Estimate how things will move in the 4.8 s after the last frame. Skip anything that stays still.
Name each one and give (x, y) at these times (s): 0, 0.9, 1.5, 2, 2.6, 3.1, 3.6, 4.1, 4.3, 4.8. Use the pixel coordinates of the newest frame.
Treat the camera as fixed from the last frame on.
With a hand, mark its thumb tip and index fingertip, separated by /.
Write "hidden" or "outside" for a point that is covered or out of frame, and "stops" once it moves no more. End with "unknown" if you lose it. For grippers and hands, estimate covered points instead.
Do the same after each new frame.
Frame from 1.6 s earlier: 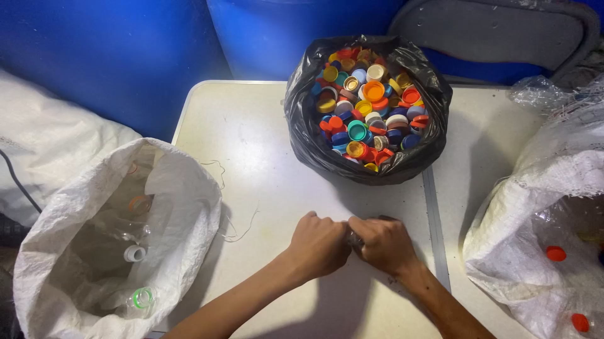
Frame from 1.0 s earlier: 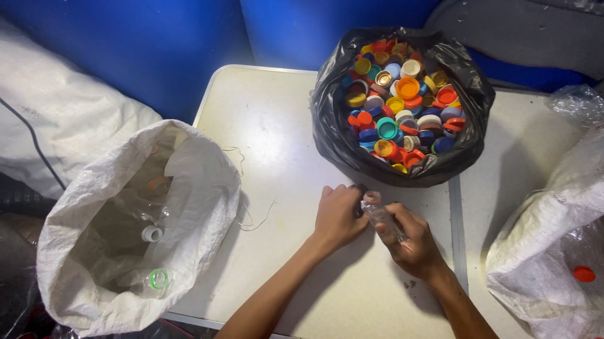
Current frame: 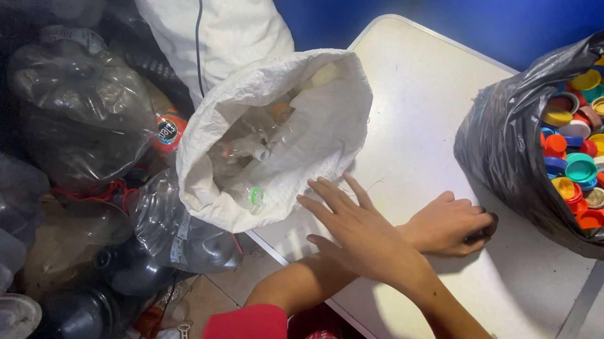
clear plastic bottle with red neck ring: outside outside outside outside outside (512, 266) (540, 275) (551, 267) (533, 272) (495, 244)
red bottle cap: outside outside outside outside outside (555, 302) (589, 309) outside outside (547, 267)
left hand: (481, 244)/(481, 231) (484, 242)/(482, 232) (492, 245)/(490, 235) (496, 244)/(492, 234) (527, 292)/(547, 259) (512, 273)/(518, 224) (529, 312)/(528, 279) (516, 225)/(507, 246) (497, 218)/(489, 242) (497, 233)/(518, 208)
right hand: (312, 240)/(301, 197) outside outside outside outside (594, 290)/(561, 284) (580, 267)/outside outside outside/(595, 274) (514, 245)/(513, 253)

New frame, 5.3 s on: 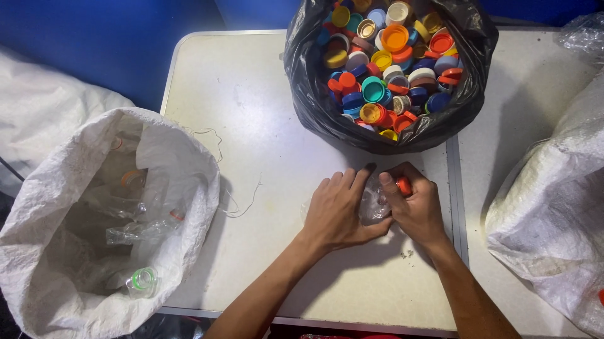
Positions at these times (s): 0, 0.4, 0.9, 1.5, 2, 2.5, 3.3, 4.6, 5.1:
clear plastic bottle with red neck ring: (363, 202) (362, 200) (360, 207) (359, 217) (351, 212) (358, 216) (336, 204) (350, 229) (346, 229)
red bottle cap: (403, 186) (403, 185) (400, 190) (422, 180) (443, 170) (515, 237) (379, 62) stops
left hand: (385, 221)/(363, 172) (379, 219)/(360, 172) (383, 228)/(368, 184) (377, 245)/(372, 199) (373, 235)/(366, 196) (380, 245)/(367, 201) (370, 217)/(349, 175) (380, 216)/(369, 235) (378, 214)/(348, 239)
right hand: (383, 178)/(386, 184) (384, 182)/(398, 189) (387, 189)/(401, 196) (392, 196)/(401, 202) (437, 175)/(441, 164) (431, 180)/(459, 165) (357, 228)/(370, 166) (326, 256)/(333, 249) (324, 250)/(327, 244)

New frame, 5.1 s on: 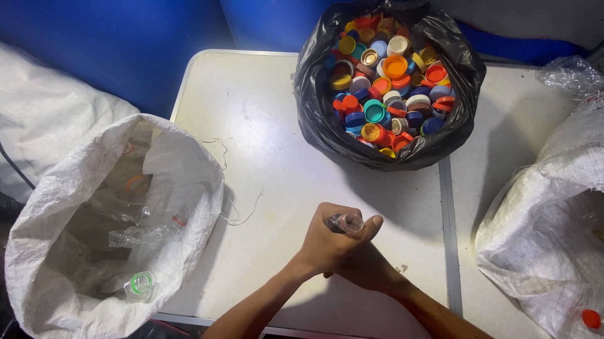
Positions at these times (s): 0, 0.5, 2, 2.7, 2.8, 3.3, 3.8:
clear plastic bottle with red neck ring: (345, 237) (347, 243) (345, 283) (345, 228) (342, 227) (355, 244) (370, 291)
left hand: (378, 222)/(349, 246) (361, 250)/(364, 239) (360, 253)/(349, 257) (326, 226)/(318, 232) (328, 232)/(320, 241) (374, 259)/(351, 275) (389, 298)/(357, 313)
right hand: (323, 259)/(326, 252) (324, 276)/(341, 279) (340, 307)/(348, 314) (347, 225)/(349, 215) (344, 213)/(347, 210) (346, 224)/(360, 221) (349, 251)/(377, 263)

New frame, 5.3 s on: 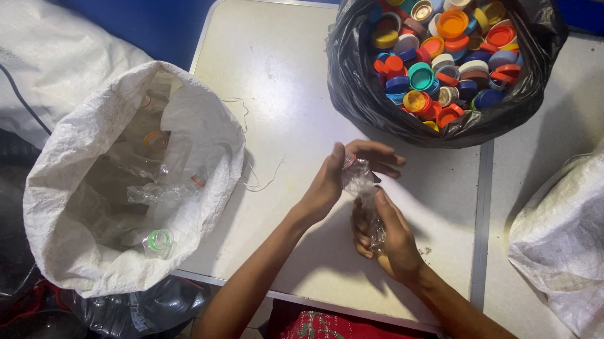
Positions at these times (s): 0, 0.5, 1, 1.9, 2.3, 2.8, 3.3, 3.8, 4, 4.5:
clear plastic bottle with red neck ring: (366, 198) (338, 161) (268, 156) (185, 148) stops
red bottle cap: outside outside outside outside outside outside outside outside (593, 263) (569, 231)
left hand: (338, 141)/(389, 163) (359, 164)/(359, 155) (360, 157)/(362, 158) (354, 163)/(363, 162) (366, 156)/(366, 159) (376, 154)/(376, 158) (383, 160)/(381, 163) (386, 162)/(382, 166) stops
right hand: (379, 197)/(358, 207) (344, 176)/(334, 171) (212, 176)/(220, 165) (266, 192)/(258, 163) (366, 200)/(364, 177) outside outside outside outside outside

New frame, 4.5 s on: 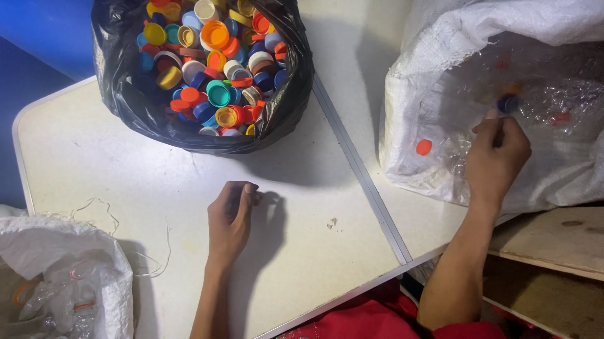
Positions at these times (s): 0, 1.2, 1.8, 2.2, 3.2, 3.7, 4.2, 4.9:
clear plastic bottle with red neck ring: (462, 155) (243, 245) (251, 225) (244, 214) (245, 230) (238, 233) (236, 232) (229, 232)
red bottle cap: (424, 147) (246, 214) hidden hidden (269, 189) (262, 195) (267, 172) (243, 113)
left hand: (250, 188)/(256, 189) (264, 220)/(260, 230) (260, 237)/(237, 183) (262, 215)/(251, 196) (244, 219)/(257, 199) (242, 221)/(252, 196) (241, 221)/(256, 205) (219, 214)/(248, 201)
right hand: (488, 116)/(479, 139) (248, 190)/(243, 200) (246, 200)/(259, 202) (251, 183)/(259, 187) (261, 187)/(263, 190) (258, 203)/(253, 194) (262, 188)/(257, 174) (253, 152)/(242, 123)

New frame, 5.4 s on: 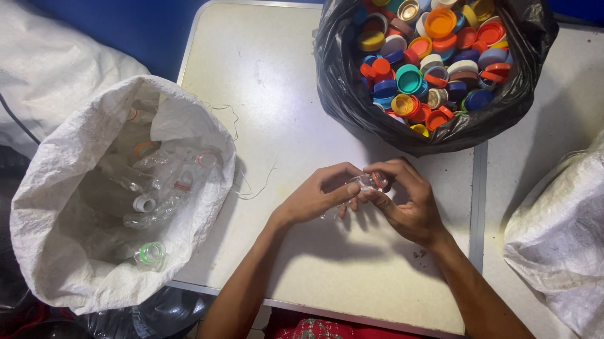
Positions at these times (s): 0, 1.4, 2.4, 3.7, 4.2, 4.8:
clear plastic bottle with red neck ring: (354, 193) (412, 192) (396, 221) (334, 216) (116, 232) (116, 232)
left hand: (358, 189)/(365, 186) (340, 165)/(370, 166) (397, 244)/(397, 215) (363, 190)/(341, 164) (349, 185)/(336, 177) (357, 188)/(347, 184)
right hand: (367, 199)/(368, 173) (418, 176)/(413, 166) (445, 177)/(414, 204) (366, 200)/(376, 191) (220, 261)/(220, 181) (309, 252)/(296, 221)

